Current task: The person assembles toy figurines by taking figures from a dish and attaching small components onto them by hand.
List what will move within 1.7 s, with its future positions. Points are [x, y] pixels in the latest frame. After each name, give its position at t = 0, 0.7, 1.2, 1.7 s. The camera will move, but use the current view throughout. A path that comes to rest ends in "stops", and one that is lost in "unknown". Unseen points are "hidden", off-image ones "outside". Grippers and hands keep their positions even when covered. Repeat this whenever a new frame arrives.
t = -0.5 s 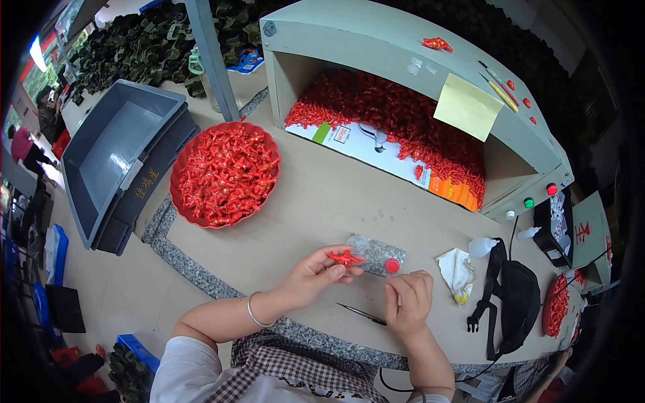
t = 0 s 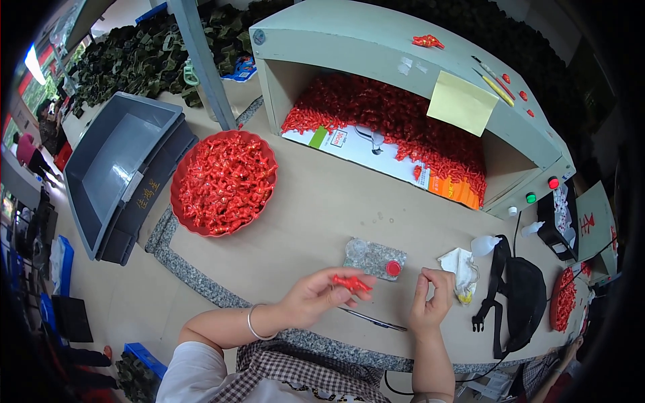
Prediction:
red toy figurine: [352, 285] [342, 263] [335, 249] hidden

